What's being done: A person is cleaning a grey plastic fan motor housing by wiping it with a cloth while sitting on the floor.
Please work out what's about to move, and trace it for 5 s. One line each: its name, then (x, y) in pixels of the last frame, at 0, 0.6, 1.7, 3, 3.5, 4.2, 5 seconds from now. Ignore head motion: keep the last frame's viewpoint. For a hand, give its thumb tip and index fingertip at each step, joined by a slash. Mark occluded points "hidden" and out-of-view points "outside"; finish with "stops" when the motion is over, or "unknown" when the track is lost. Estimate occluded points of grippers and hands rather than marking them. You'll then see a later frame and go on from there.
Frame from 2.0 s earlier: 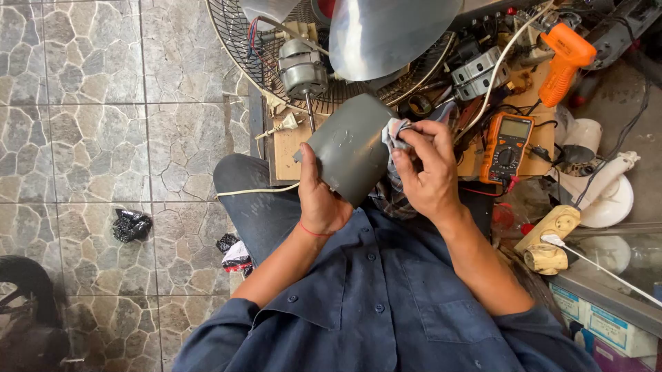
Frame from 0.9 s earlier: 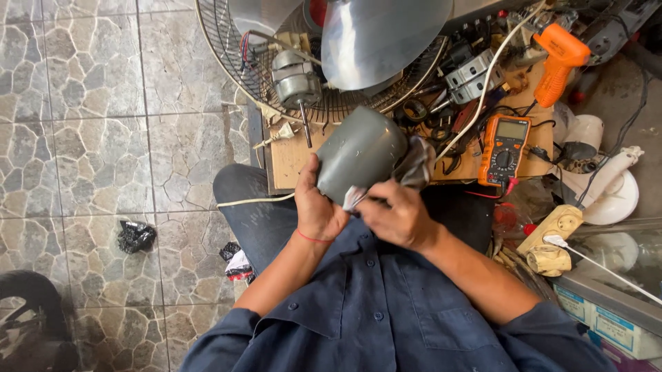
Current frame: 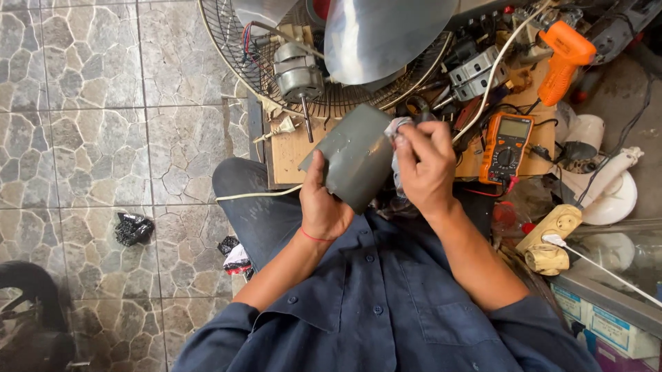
grey and white patterned cloth: (397, 150) (414, 166) (409, 146) (392, 150) (412, 137) (388, 144) (418, 138)
left hand: (318, 150)/(342, 144) (309, 158)/(340, 145) (311, 180)/(361, 161) (345, 192)/(389, 156) (390, 215)/(380, 194) (401, 218)/(394, 188) (396, 215)/(387, 195)
right hand: (403, 135)/(398, 128) (355, 197)/(346, 191) (363, 179)/(355, 173) (395, 141)/(388, 131) (373, 174)/(363, 164) (390, 154)/(377, 148) (387, 174)/(372, 167)

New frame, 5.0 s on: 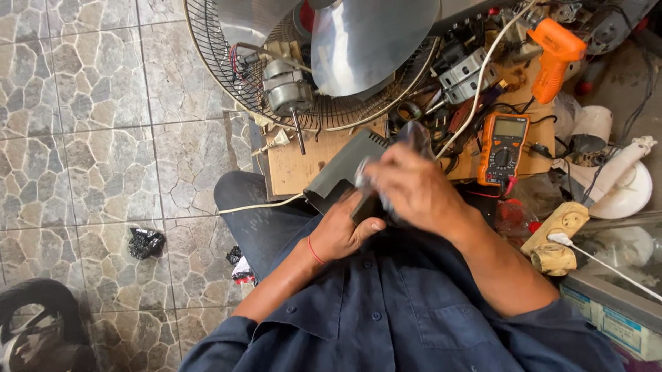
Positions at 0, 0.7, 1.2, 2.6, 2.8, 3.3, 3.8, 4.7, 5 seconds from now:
grey plastic fan motor housing: (345, 170) (340, 166) (343, 165) (343, 161) (347, 155) (339, 159) (336, 168) (343, 169) (348, 172)
grey and white patterned cloth: (408, 143) (375, 143) (375, 143) (379, 155) (402, 158) (400, 156) (384, 145) (372, 137) (372, 134)
left hand: (387, 222)/(380, 201) (313, 173)/(351, 163) (309, 152)/(364, 155) (280, 160)/(336, 142) (295, 164)/(340, 151) (282, 181)/(330, 156) (272, 180)/(336, 151) (360, 201)/(374, 187) (382, 220)/(382, 191)
right hand: (378, 181)/(364, 174) (375, 156)/(369, 148) (377, 146)/(367, 139) (385, 154)/(375, 149) (348, 194)/(338, 193) (361, 193)/(345, 192) (388, 144)/(380, 138) (373, 151)/(363, 142) (379, 142)/(364, 140)

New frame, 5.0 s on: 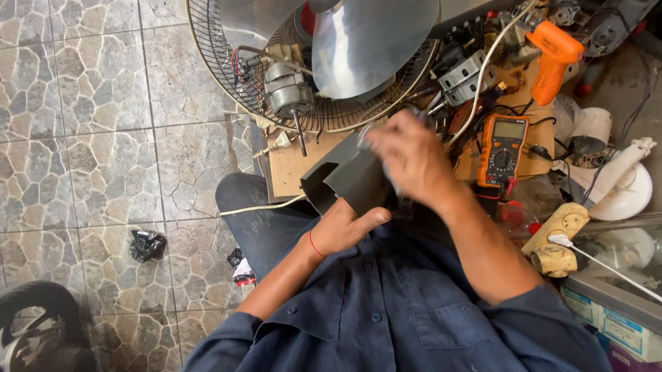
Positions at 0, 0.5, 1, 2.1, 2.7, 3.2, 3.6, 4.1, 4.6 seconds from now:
grey plastic fan motor housing: (349, 173) (349, 150) (348, 156) (336, 153) (337, 187) (348, 185) (345, 166) (345, 161) (341, 166)
grey and white patterned cloth: (372, 135) (410, 165) (411, 166) (402, 153) (398, 134) (415, 129) (403, 158) (403, 159) (411, 143)
left hand: (382, 221)/(382, 191) (284, 166)/(361, 171) (277, 167)/(333, 149) (306, 190)/(356, 170) (386, 240)/(380, 231) (390, 233)/(389, 228) (275, 158)/(333, 146) (266, 160)/(322, 138) (272, 157)/(329, 147)
right hand: (379, 143)/(364, 141) (351, 202)/(343, 202) (351, 199)/(343, 202) (344, 184)/(335, 182) (345, 170)/(331, 166) (358, 161)/(345, 156) (362, 216)/(343, 216) (350, 206)/(337, 207) (370, 167)/(361, 167)

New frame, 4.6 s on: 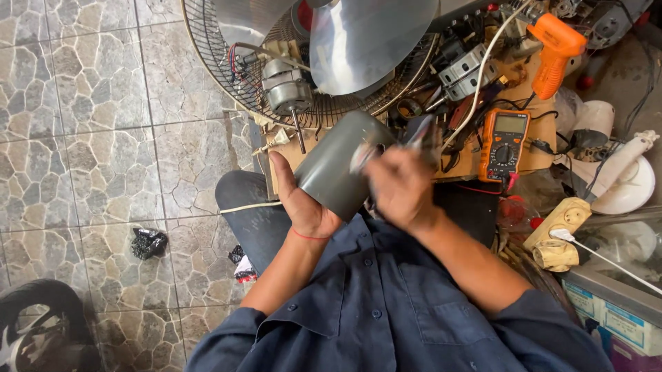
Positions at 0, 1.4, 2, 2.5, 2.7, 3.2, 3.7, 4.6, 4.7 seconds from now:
grey plastic fan motor housing: (341, 163) (340, 153) (338, 158) (339, 154) (344, 148) (342, 149) (341, 152) (342, 149) (337, 152)
grey and white patterned cloth: (412, 139) (410, 133) (414, 137) (386, 136) (409, 160) (394, 135) (416, 146) (405, 162) (412, 157)
left hand: (272, 154)/(329, 144) (282, 155)/(340, 138) (294, 166)/(338, 148) (283, 146)/(322, 144) (282, 147)/(314, 146) (288, 146)/(318, 144) (297, 152)/(326, 141) (289, 164)/(334, 164) (301, 164)/(340, 154)
right hand: (371, 164)/(361, 164) (379, 158)/(374, 150) (368, 156)/(360, 151) (383, 150)/(375, 147) (344, 197)/(351, 198) (399, 139)/(392, 134) (360, 171)/(352, 164) (339, 197)/(328, 194) (347, 177)/(336, 174)

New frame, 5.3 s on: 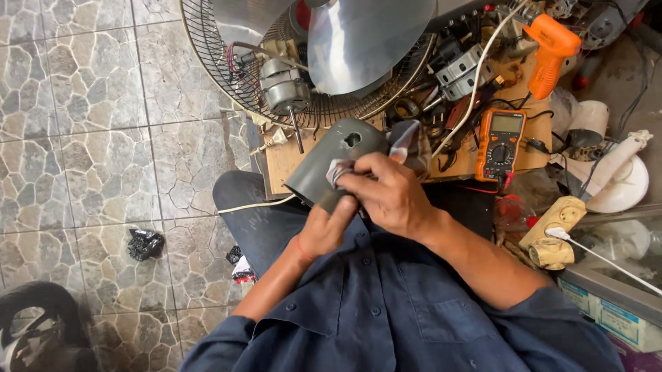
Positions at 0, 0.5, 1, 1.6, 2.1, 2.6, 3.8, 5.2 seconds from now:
grey plastic fan motor housing: (333, 160) (337, 180) (344, 173) (362, 156) (365, 140) (363, 131) (338, 160) (335, 162)
grey and white patterned cloth: (407, 148) (396, 145) (405, 135) (403, 189) (389, 200) (381, 198) (412, 146) (414, 147)
left hand: (355, 204)/(359, 191) (270, 164)/(308, 159) (277, 156)/(314, 150) (312, 157)/(316, 129) (374, 222)/(331, 147) (362, 183)/(369, 160) (290, 186)/(348, 161) (298, 179)/(326, 168)
right hand: (352, 182)/(337, 181) (394, 166)/(385, 161) (399, 153)/(391, 142) (413, 135)/(393, 127) (391, 170)/(400, 132) (378, 169)/(394, 137) (361, 168)/(352, 162) (358, 169)/(347, 160)

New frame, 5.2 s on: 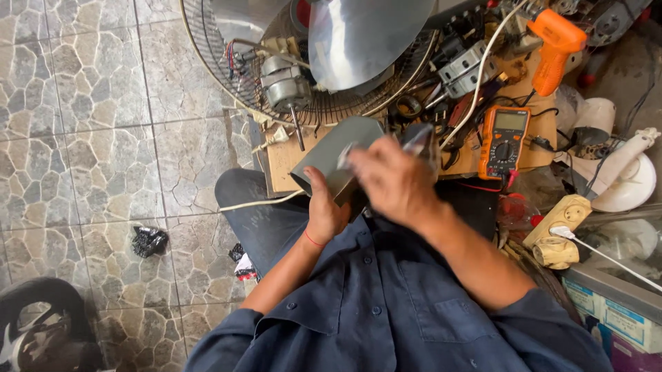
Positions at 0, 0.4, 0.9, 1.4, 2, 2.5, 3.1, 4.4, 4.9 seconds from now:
grey plastic fan motor housing: (336, 158) (336, 159) (348, 166) (350, 168) (355, 163) (352, 158) (350, 155) (351, 150) (347, 162)
grey and white patterned cloth: (416, 143) (412, 137) (375, 145) (415, 137) (417, 161) (391, 151) (407, 156) (402, 170) (383, 154)
left hand: (299, 175)/(328, 165) (299, 164)/(342, 150) (283, 160)/(345, 144) (288, 162)/(342, 157) (290, 162)/(334, 154) (287, 159)/(330, 150) (287, 159)/(330, 147) (295, 171)/(345, 163) (299, 161)/(351, 138)
right hand: (359, 165)/(348, 156) (357, 162)/(349, 155) (379, 146)/(370, 137) (376, 156)/(367, 149) (363, 193)/(357, 194) (392, 161)/(387, 160) (360, 183)/(362, 187) (341, 200)/(332, 192) (385, 165)/(379, 157)

